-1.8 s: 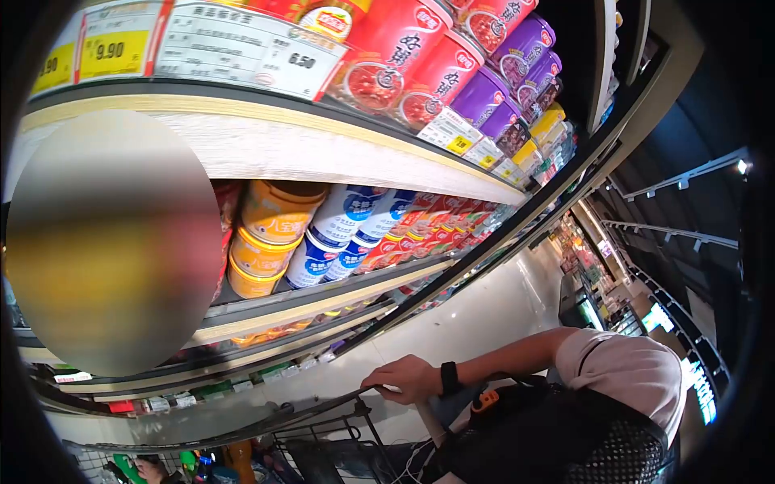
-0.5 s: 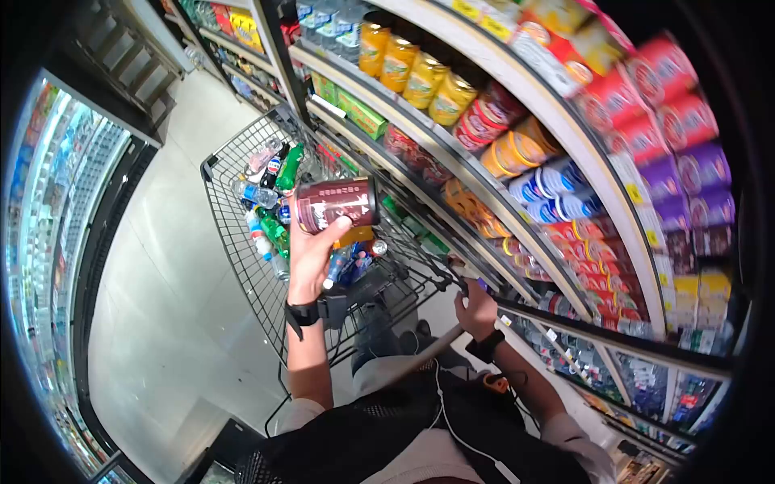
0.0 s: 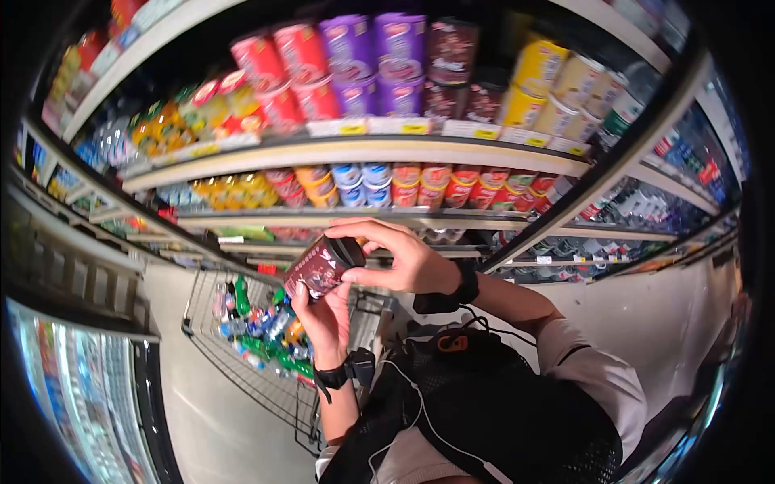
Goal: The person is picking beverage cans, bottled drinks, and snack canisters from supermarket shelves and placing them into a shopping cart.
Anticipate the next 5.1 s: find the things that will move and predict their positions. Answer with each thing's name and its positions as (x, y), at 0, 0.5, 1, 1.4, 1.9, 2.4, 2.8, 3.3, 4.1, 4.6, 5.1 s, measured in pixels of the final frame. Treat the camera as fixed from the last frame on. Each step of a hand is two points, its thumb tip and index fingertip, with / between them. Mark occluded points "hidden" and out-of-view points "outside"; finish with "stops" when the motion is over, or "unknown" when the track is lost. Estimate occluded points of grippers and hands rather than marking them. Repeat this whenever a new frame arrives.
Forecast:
dark brown porridge can: (322, 266) (495, 90) (479, 50) (479, 53) (475, 59) stops
wire shopping cart: (276, 345) (276, 345) (276, 345) (276, 345) (276, 345) (283, 329) (281, 333) (281, 334) (281, 335) (295, 356) (299, 329)
left hand: (300, 279)/(315, 248) (419, 263)/(417, 236) (410, 288)/(406, 272) (414, 290)/(408, 274) (416, 293)/(408, 278) (389, 350)/(371, 334) (368, 389)/(361, 391) (369, 385)/(362, 386) (369, 387)/(362, 387) (380, 398)/(370, 401) (380, 378)/(372, 379)
right hand: (361, 276)/(341, 229) (535, 93)/(526, 46) (506, 36)/(496, 7) (511, 33)/(491, 9) (532, 23)/(515, 4) (669, 105)/(688, 102) (643, 111)/(645, 107) (640, 114)/(636, 107) (640, 115)/(638, 110) (634, 115)/(629, 104) (661, 128)/(656, 122)

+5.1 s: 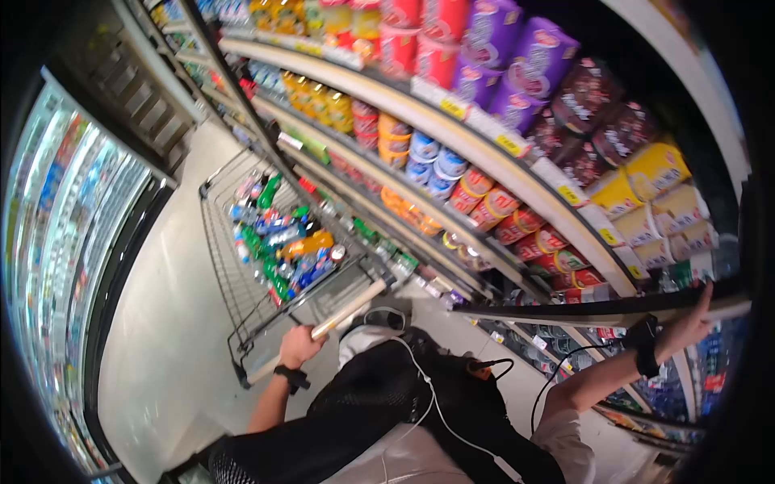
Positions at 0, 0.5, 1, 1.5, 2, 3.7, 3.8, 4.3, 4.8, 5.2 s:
wire shopping cart: (286, 254) (276, 273) (272, 281) (276, 282) (286, 345) (458, 476) outside outside outside outside
left hand: (323, 341)/(316, 338) (317, 350)/(308, 342) (293, 358)/(282, 353) (299, 357)/(286, 348) (326, 405)/(310, 398) outside outside outside outside outside
right hand: (706, 286)/(705, 278) (699, 271)/(700, 269) (686, 262)/(687, 260) (679, 248)/(687, 242) (651, 221)/(654, 221) (503, 433)/(509, 432) (522, 439)/(528, 434) (547, 459)/(551, 452) (564, 466)/(568, 461) (575, 470)/(579, 464)

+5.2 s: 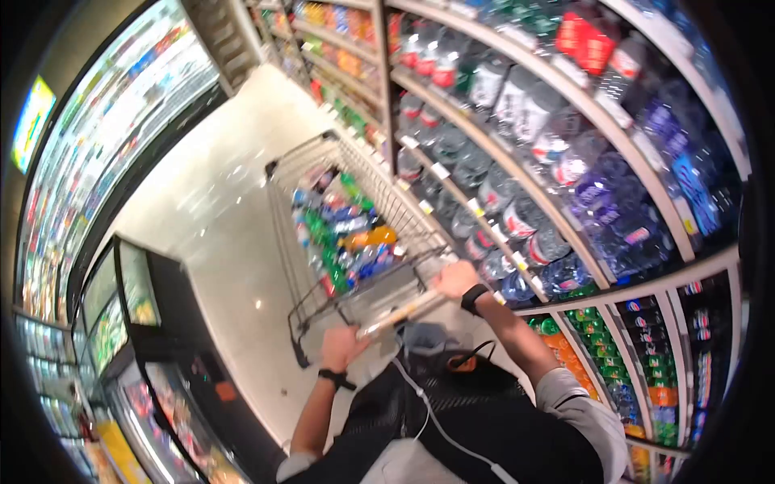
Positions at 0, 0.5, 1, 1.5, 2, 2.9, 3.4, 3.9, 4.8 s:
wire shopping cart: (351, 240) (380, 283) (424, 325) (470, 406) (474, 429) (478, 385) (498, 385) (517, 390) (508, 370)
green 7Up bottle: (334, 269) (334, 269) (334, 269) (334, 269) (334, 269) (447, 393) (466, 386) (592, 322) (705, 329)
left hand: (372, 333)/(358, 330) (397, 388)/(380, 381) (421, 383)/(415, 368) (447, 481)/(435, 472) outside outside/(471, 483) outside/(480, 481) (478, 482)/(480, 476) (520, 439)/(517, 427)
right hand: (438, 272)/(451, 276) (464, 334)/(475, 334) (490, 378)/(499, 378) (531, 417)/(534, 415) (552, 439)/(553, 437) (439, 384)/(449, 370) (473, 393)/(473, 377) (654, 375)/(659, 360) unknown

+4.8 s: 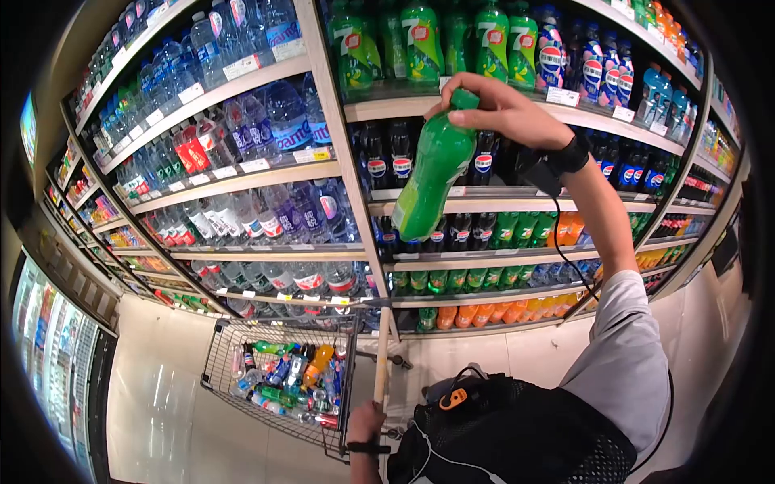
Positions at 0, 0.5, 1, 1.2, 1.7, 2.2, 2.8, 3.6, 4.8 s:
wire shopping cart: (293, 378) (288, 323) (288, 323) (288, 323) (288, 323) (288, 323) (288, 323) (288, 323) (258, 323)
green 7Up bottle: (436, 167) (409, 139) (397, 132) (404, 119) (389, 70) (371, 31) (381, 38) (380, 42) hidden
left hand: (386, 415)/(375, 408) (385, 277)/(372, 257) (394, 204)/(379, 189) (398, 191)/(379, 177) (391, 179)/(366, 156) (390, 240)/(388, 224) (404, 247)/(403, 233) (409, 248)/(407, 234) (268, 331)/(270, 331)
right hand: (453, 119)/(449, 110) (437, 138)/(442, 120) (424, 106)/(399, 88) (418, 123)/(404, 66) (396, 60)/(385, 6) (366, 23)/outside (379, 26)/outside (383, 1)/outside (353, 284)/(346, 272)

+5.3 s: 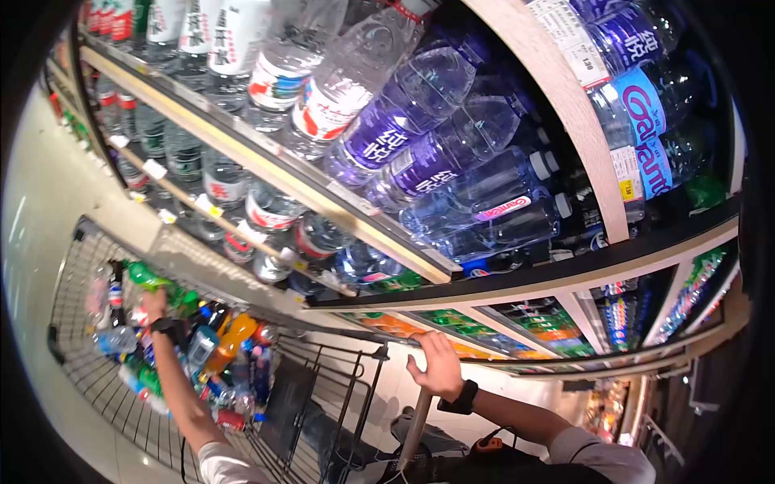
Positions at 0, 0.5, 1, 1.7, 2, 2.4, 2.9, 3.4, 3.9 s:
wire shopping cart: (212, 357) (217, 321) (205, 382) (218, 406) stops
green 7Up bottle: (150, 278) (138, 266) (136, 312) (626, 405) (643, 360) (665, 360) (702, 347) hidden (725, 286)
left hand: (160, 283)/(154, 287) (167, 258)/(168, 260) (133, 297)/(141, 303) (621, 456)/(606, 427) (632, 398)/(627, 377) (665, 387)/(643, 376) (681, 382)/(680, 350) (649, 388)/(649, 370) (637, 393)/(637, 377)
right hand: (414, 358)/(417, 337) (412, 339)/(409, 317) (459, 370)/(461, 344) (655, 391)/(657, 354) (664, 361)/(667, 340) (683, 353)/(688, 330) (710, 366)/(727, 343) unknown

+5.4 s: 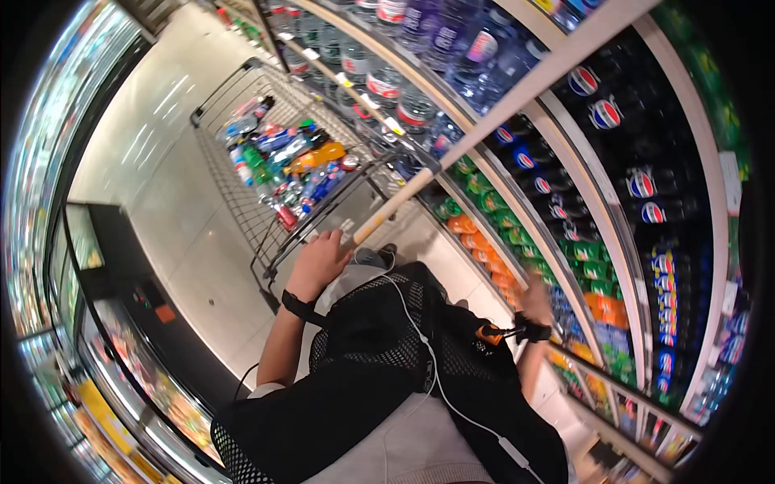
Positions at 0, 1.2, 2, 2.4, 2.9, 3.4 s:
wire shopping cart: (297, 169) (277, 165) stops
left hand: (350, 256)/(340, 240) (397, 236)/(396, 229) (543, 140)/(551, 124) (565, 130)/(575, 111) (584, 112)/(592, 102) (589, 107)/(594, 95)
right hand: (510, 291)/(520, 277) (464, 369)/(462, 367) (405, 284)/(415, 234) (434, 274)/(453, 226) (450, 251)/(463, 208) (450, 248)/(456, 213)

